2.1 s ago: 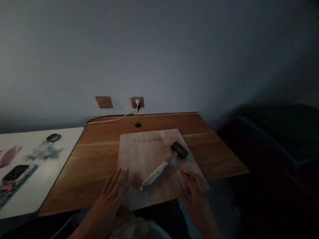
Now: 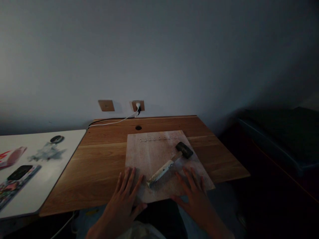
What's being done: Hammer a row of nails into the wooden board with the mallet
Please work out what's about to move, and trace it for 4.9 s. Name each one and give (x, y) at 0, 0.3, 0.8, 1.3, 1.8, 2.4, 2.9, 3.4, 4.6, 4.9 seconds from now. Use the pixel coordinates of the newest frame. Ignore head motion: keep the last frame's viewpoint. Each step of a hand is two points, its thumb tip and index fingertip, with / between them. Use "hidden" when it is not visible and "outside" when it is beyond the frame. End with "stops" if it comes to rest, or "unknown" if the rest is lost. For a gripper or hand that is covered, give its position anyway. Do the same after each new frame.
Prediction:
square wooden board: (161, 161) (176, 157) (192, 153) (192, 154) (194, 152) (190, 155) (171, 160) (151, 170) (139, 184) (140, 185)
left hand: (143, 201)/(144, 177) (163, 192)/(161, 170) (188, 173)/(181, 161) (192, 164)/(186, 153) (197, 162)/(191, 151) (187, 165)/(184, 153) (164, 174)/(166, 160) (138, 188)/(143, 171) (120, 208)/(128, 184) (120, 211)/(128, 186)
right hand: (173, 195)/(176, 173) (191, 182)/(190, 167) (211, 168)/(210, 158) (213, 168)/(214, 157) (217, 167)/(217, 156) (210, 170)/(212, 158) (189, 176)/(195, 163) (166, 191)/(175, 173) (160, 213)/(162, 190) (161, 215)/(162, 191)

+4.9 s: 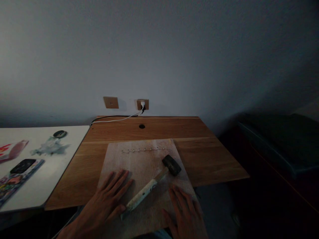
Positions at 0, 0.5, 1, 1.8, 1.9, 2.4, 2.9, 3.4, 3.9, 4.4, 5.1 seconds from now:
right hand: (165, 213)/(167, 190) (167, 210)/(169, 190) (171, 206)/(170, 189) (174, 203)/(171, 189) (174, 203)/(171, 189) (176, 160)/(170, 157) (164, 148)/(164, 147) (165, 146)/(164, 146) (160, 147)/(159, 148) (159, 147)/(158, 148) (159, 146)/(156, 147)

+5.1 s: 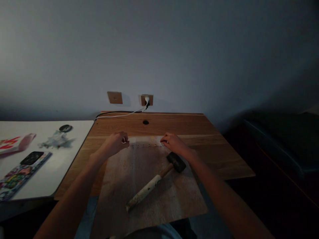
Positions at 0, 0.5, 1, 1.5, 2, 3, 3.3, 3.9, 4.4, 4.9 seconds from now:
left hand: (127, 143)/(126, 143) (125, 144)/(127, 144) (125, 146)/(126, 148) (131, 143)/(133, 143) (131, 147)/(133, 146) (133, 144)/(132, 145) (134, 146)/(136, 147) (135, 146)/(139, 146) (135, 146)/(138, 147) (135, 147)/(138, 149)
right hand: (163, 142)/(160, 143) (162, 144)/(159, 145) (162, 144)/(158, 145) (164, 144)/(160, 145) (162, 144)/(160, 145) (157, 145)/(154, 146) (154, 144)/(151, 144) (150, 146)/(148, 147) (147, 144)/(143, 145) (144, 145)/(142, 146)

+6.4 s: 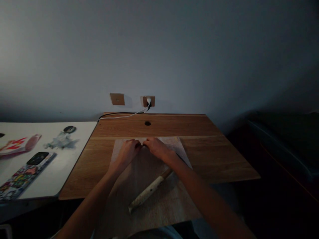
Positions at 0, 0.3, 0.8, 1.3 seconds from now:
left hand: (138, 146)/(140, 148) (138, 147)/(141, 148) (140, 145)/(142, 146) (148, 149)/(148, 149)

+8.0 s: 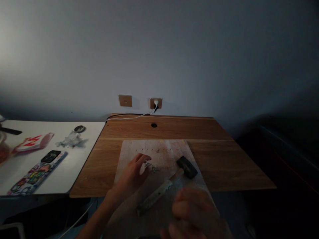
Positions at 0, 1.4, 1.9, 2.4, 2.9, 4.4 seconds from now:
black-headed mallet with pale handle: (169, 183) (169, 183) (169, 183) (169, 183) (170, 182) (195, 196)
left hand: (148, 166)/(152, 161) (139, 168)/(142, 167) (143, 174)/(150, 173) (143, 175)/(148, 173) (144, 175)/(149, 172) (155, 171)/(162, 169)
right hand: (167, 216)/(165, 221) (170, 209)/(160, 198) unknown

